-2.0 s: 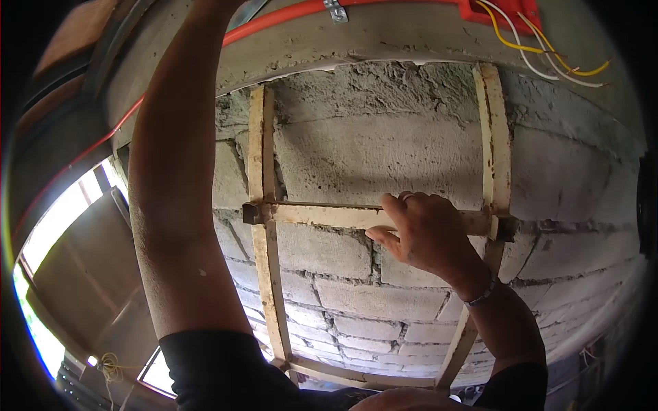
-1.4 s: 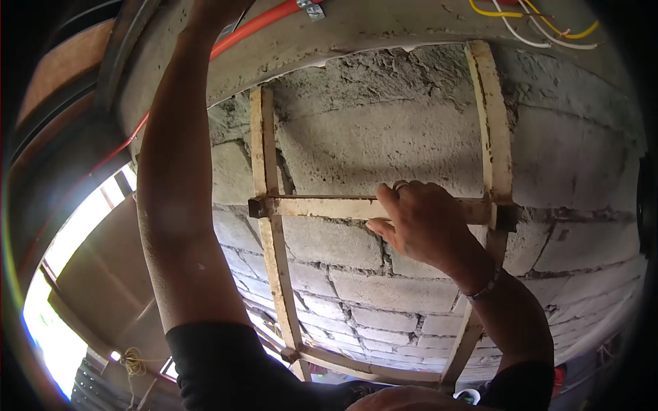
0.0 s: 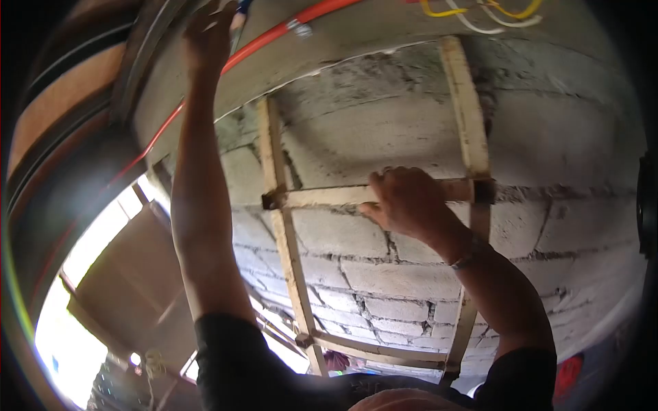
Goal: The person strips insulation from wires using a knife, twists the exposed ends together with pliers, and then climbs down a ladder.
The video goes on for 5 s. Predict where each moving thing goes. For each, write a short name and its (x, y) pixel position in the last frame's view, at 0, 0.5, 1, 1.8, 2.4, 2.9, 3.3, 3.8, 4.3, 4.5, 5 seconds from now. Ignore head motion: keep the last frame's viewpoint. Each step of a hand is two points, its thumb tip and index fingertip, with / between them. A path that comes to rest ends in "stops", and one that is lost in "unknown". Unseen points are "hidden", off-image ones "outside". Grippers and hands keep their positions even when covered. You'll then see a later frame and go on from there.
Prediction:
yellow wire: (436, 13) (436, 13) (436, 13) (430, 14) (432, 10) outside outside outside outside outside outside
yellow wire: (517, 15) (517, 15) (517, 15) (517, 15) (517, 15) (517, 15) (517, 15) (499, 14) outside outside (474, 5)
left hand: (226, 9)/(214, 2) outside (482, 244)/(499, 215) (497, 67)/(508, 31) (448, 78)/(473, 35) outside outside outside outside outside outside
right hand: (368, 213)/(386, 191) (359, 209)/(382, 187) (365, 193)/(360, 187) (368, 205)/(381, 184) (373, 208)/(391, 197) (402, 190)/(400, 183) unknown

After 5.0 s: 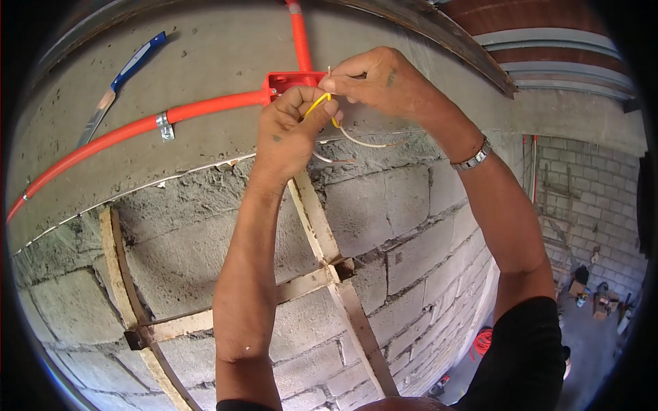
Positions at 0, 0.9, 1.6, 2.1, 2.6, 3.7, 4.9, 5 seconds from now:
yellow wire: (317, 103) (320, 110) (320, 118) (322, 117) (311, 124) (318, 123) (320, 106) (316, 107)
yellow wire: (335, 121) (336, 129) (335, 130) (331, 116) (327, 102) (327, 103) (335, 127) (337, 126)
left hand: (335, 105)/(335, 98) (336, 110)/(339, 110) (335, 118)/(338, 122) (338, 121)/(342, 121) (333, 123)/(341, 122) (335, 127)/(341, 121) (311, 114)/(314, 95) (294, 109)/(297, 85)
right hand: (329, 86)/(334, 95) (341, 96)/(342, 106) (335, 108)/(349, 128) (350, 119)/(350, 105) (338, 123)/(351, 121) (355, 128)/(335, 106) (358, 368)/(374, 336) (357, 367)/(371, 339)

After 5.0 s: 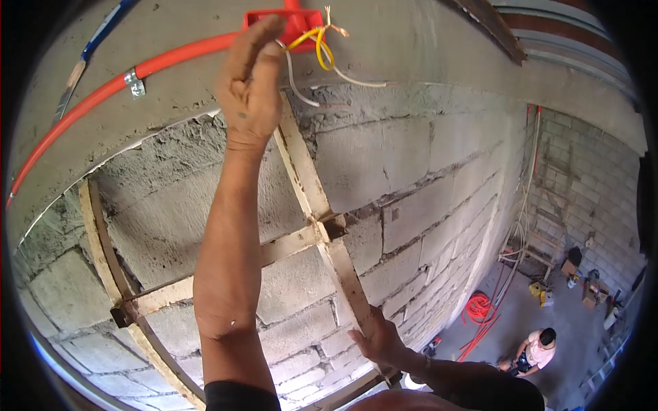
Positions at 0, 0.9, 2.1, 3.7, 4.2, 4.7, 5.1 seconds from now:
pliers with cream handles: hidden hidden hidden (472, 377) (404, 403) (374, 384) (375, 336)
left hand: (272, 43)/(276, 18) (213, 243)/(194, 234) (237, 287)/(199, 257) (229, 287)/(194, 271) outside/(407, 399) (369, 391)/(377, 380) (347, 350)/(321, 323)
right hand: (349, 334)/(364, 303) (351, 333)/(363, 305) outside (459, 349)/(460, 356) (409, 364)/(387, 381) outside/(375, 402) (382, 364)/(383, 350)

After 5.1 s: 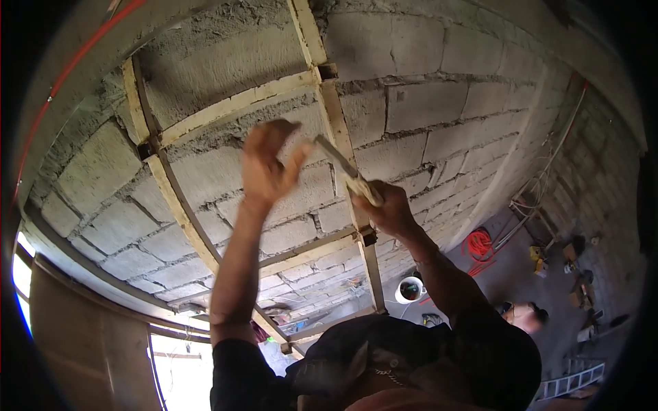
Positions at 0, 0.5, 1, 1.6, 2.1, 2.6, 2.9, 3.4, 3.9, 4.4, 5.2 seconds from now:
pliers with cream handles: (352, 174) (320, 196) (326, 203) (334, 199) (357, 197) (411, 43) outside outside outside outside (329, 30)
left hand: (311, 143)/(298, 126) (259, 65)/(246, 75) (267, 70)/(251, 77) outside outside outside outside outside outside outside outside
right hand: (353, 202)/(358, 192) (328, 182)/(340, 180) (330, 187)/(348, 185) (330, 187)/(345, 182) (337, 186)/(345, 173) (418, 82)/(415, 70) (452, 19)/outside outside outside (414, 7)/(431, 8) (375, 49)/(354, 78)

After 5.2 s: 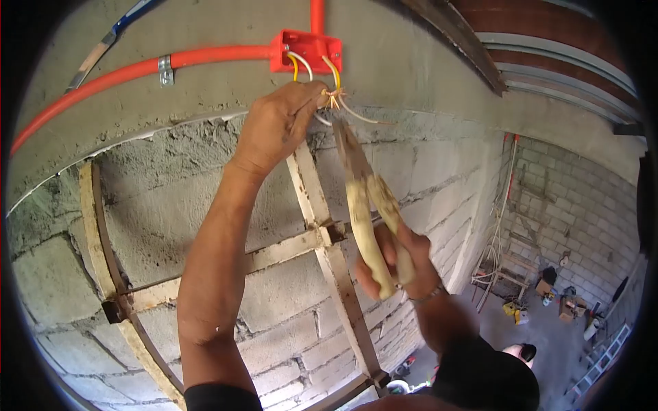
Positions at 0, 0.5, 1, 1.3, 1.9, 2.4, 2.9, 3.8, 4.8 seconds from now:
pliers with cream handles: (365, 195) (424, 147) (408, 151) (402, 140) (394, 131) (392, 133) (390, 136) (385, 221) (387, 163)
left hand: (319, 102)/(322, 90) (334, 107)/(329, 84) (343, 111)/(329, 84) (336, 106)/(336, 79) (329, 99)/(335, 85) (328, 102)/(334, 88) (327, 100)/(332, 87) (329, 105)/(333, 90) (333, 115)/(336, 84)
right hand: (418, 220)/(405, 260) (440, 194)/(433, 183) (427, 194)/(430, 185) (430, 183)/(434, 176) (427, 174)/(431, 165) (424, 172)/(433, 166) (418, 180)/(431, 181) (418, 256)/(386, 281) (397, 207)/(402, 202)

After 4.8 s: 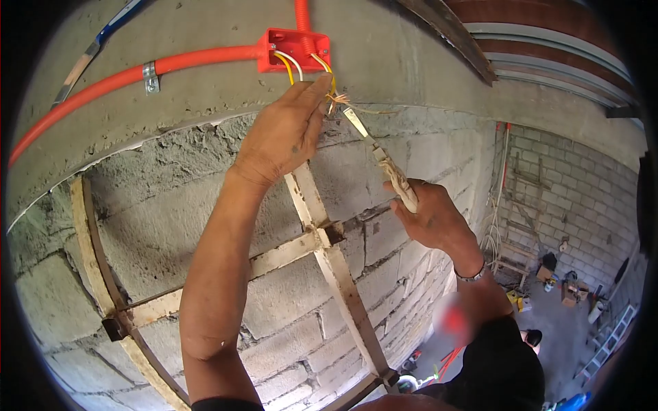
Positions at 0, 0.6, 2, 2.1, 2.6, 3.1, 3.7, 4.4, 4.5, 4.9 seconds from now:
pliers with cream handles: (382, 159) (382, 145) (369, 158) (369, 167) (358, 207) (404, 159) (381, 142) (377, 135) stops
left hand: (325, 113)/(326, 81) (321, 98)/(327, 83) (313, 107)/(322, 92) (313, 109)/(320, 96) (314, 107)/(317, 96) (325, 108)/(328, 88) (322, 101)/(326, 92) stops
right hand: (395, 204)/(400, 198) (405, 183)/(406, 171) (388, 201)/(392, 207) (397, 204)/(394, 223) (393, 238)/(381, 276) (416, 203)/(410, 188) (405, 184)/(408, 176) (411, 180)/(406, 157) (413, 179)/(409, 157) (413, 177)/(410, 161)

